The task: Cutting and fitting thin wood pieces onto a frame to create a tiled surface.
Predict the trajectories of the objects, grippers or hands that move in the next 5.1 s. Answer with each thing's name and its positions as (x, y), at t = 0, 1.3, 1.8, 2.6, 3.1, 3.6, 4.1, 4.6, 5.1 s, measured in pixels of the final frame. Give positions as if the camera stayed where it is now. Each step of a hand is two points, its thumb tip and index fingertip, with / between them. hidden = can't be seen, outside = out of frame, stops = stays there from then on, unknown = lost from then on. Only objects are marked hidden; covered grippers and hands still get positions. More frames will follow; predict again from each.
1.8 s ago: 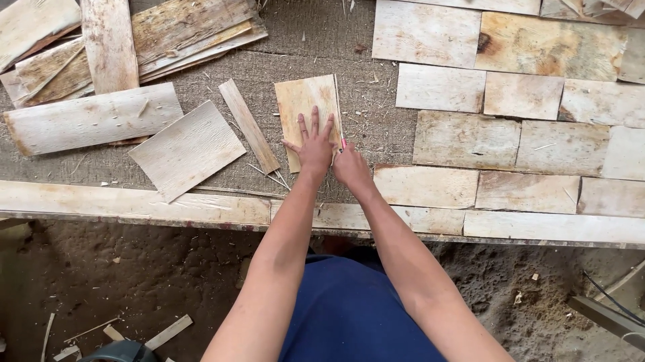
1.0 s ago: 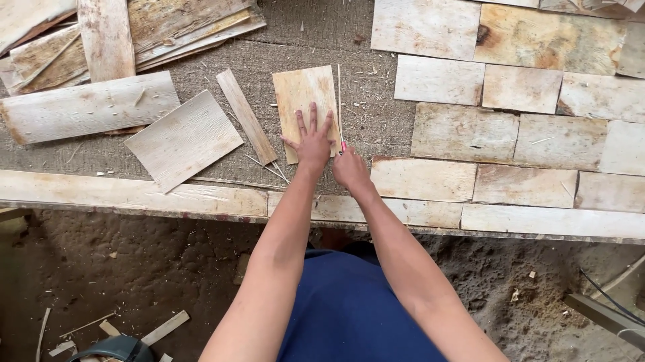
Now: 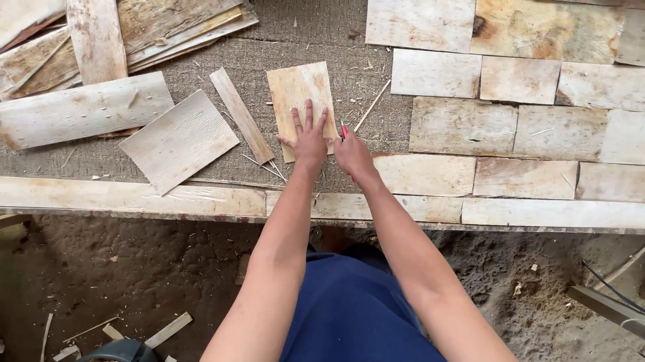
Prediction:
red utility knife: (344, 133) (342, 158) (348, 169) (339, 138) (343, 152) (350, 154) (352, 149) (345, 143) (339, 136)
long thin wood sliver: (373, 106) (373, 106) (373, 106) (373, 106) (373, 106) (373, 106) (381, 121) stops
right hand: (335, 139)/(346, 143) (336, 164)/(345, 168) (340, 175)/(347, 181) (331, 146)/(341, 150) (333, 161)/(342, 166) (340, 161)/(347, 166) (340, 156)/(348, 164) (335, 149)/(344, 156) (329, 145)/(339, 149)

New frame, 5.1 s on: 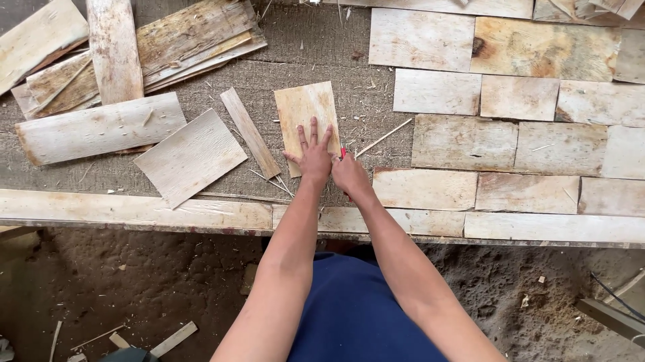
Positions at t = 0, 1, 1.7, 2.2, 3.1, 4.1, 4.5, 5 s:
pale yellowish rectangular wood veneer piece: (307, 127) (309, 127) (310, 126) (310, 126) (314, 123) (304, 128) (300, 99) (302, 112)
red utility knife: (344, 153) (346, 171) (355, 187) (373, 140) (282, 102) (353, 148) (371, 122) (353, 130)
long thin wood sliver: (384, 138) (384, 138) (384, 138) (386, 133) hidden (194, 71) stops
left hand: (333, 155)/(332, 126) (336, 153)/(332, 125) (336, 155)/(332, 126) (313, 158)/(306, 134) (287, 155)/(288, 140) (260, 147)/(265, 122) (271, 98)/(273, 98) (285, 113)/(267, 98)
right hand: (333, 161)/(343, 165) (340, 177)/(347, 180) (343, 197)/(348, 204) (348, 157)/(366, 154) (251, 121)/(264, 114) (333, 153)/(339, 148) (351, 115)/(356, 116) (332, 132)/(338, 129)

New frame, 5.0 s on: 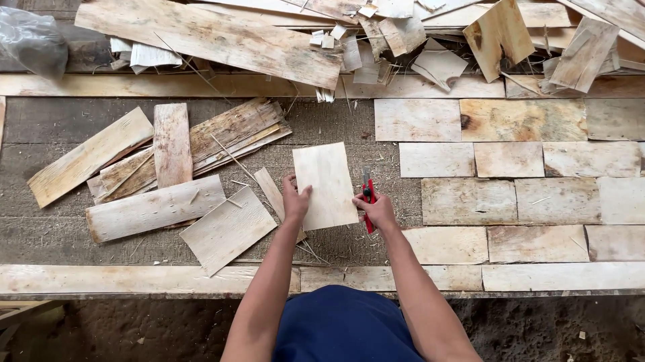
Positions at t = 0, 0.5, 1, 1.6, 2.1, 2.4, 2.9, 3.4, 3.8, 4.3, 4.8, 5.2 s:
pale yellowish rectangular wood veneer piece: (324, 186) (316, 174) (313, 173) (313, 173) (315, 173) (316, 173) (316, 176) (361, 198) (374, 207) (386, 203) stops
red utility knife: (369, 199) (362, 179) (339, 166) (345, 183) (353, 196) (358, 208) (371, 232) (414, 227) (426, 221) (438, 210) stops
left hand: (310, 187)/(294, 175) (333, 187)/(326, 163) (337, 190)/(330, 164) (337, 190)/(331, 164) (338, 190)/(332, 164) (338, 191)/(332, 164) (309, 186)/(287, 171) (357, 220)/(373, 219) (357, 228)/(335, 199) (370, 232)/(350, 196) (371, 224)/(352, 192) (368, 225)/(351, 194)
right hand: (351, 202)/(356, 199) (352, 183)/(356, 188) (329, 173)/(339, 177) (340, 190)/(350, 194) (346, 205)/(355, 210) (353, 215)/(362, 220) (364, 233)/(367, 244) (417, 202)/(401, 209) (409, 215)/(415, 213) (421, 208)/(424, 205) (427, 205)/(427, 201) (428, 208)/(427, 204)

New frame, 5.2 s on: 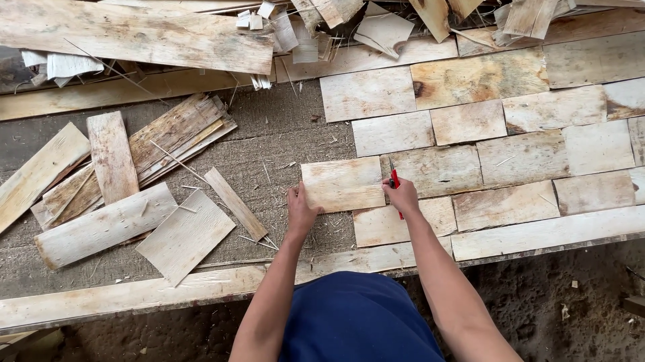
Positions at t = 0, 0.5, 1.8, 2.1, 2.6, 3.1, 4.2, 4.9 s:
red utility knife: (395, 183) (396, 183) (398, 183) (406, 187) (465, 223) (471, 231) (469, 233) (438, 219)
left hand: (324, 213)/(303, 184) (325, 213)/(303, 183) (323, 210)/(303, 183) (320, 206)/(309, 188) (354, 233)/(353, 225) (355, 234)/(354, 224) (355, 234)/(354, 226) (330, 234)/(330, 224)
right hand: (383, 187)/(383, 183) (382, 189)/(382, 184) (383, 188)/(384, 182) (393, 191)/(393, 186) (450, 225)/(453, 222) (454, 233)/(458, 230) (456, 234)/(457, 229) (424, 215)/(425, 214)

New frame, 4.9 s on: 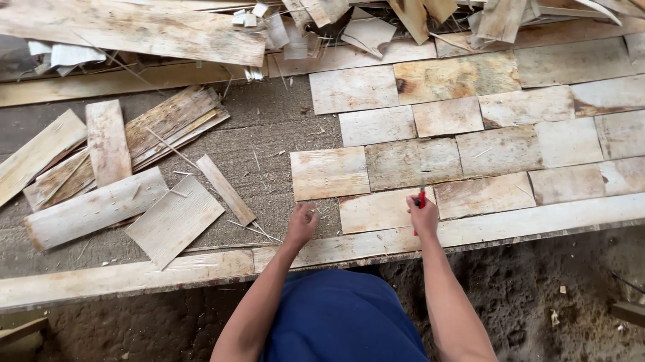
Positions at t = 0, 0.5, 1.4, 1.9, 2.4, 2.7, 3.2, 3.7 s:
red utility knife: (420, 203) (382, 184) stops
left hand: (317, 216)/(317, 207) (303, 213)/(297, 194) stops
right hand: (407, 198)/(408, 199) (372, 185)/(370, 181) (372, 182)/(370, 179) stops

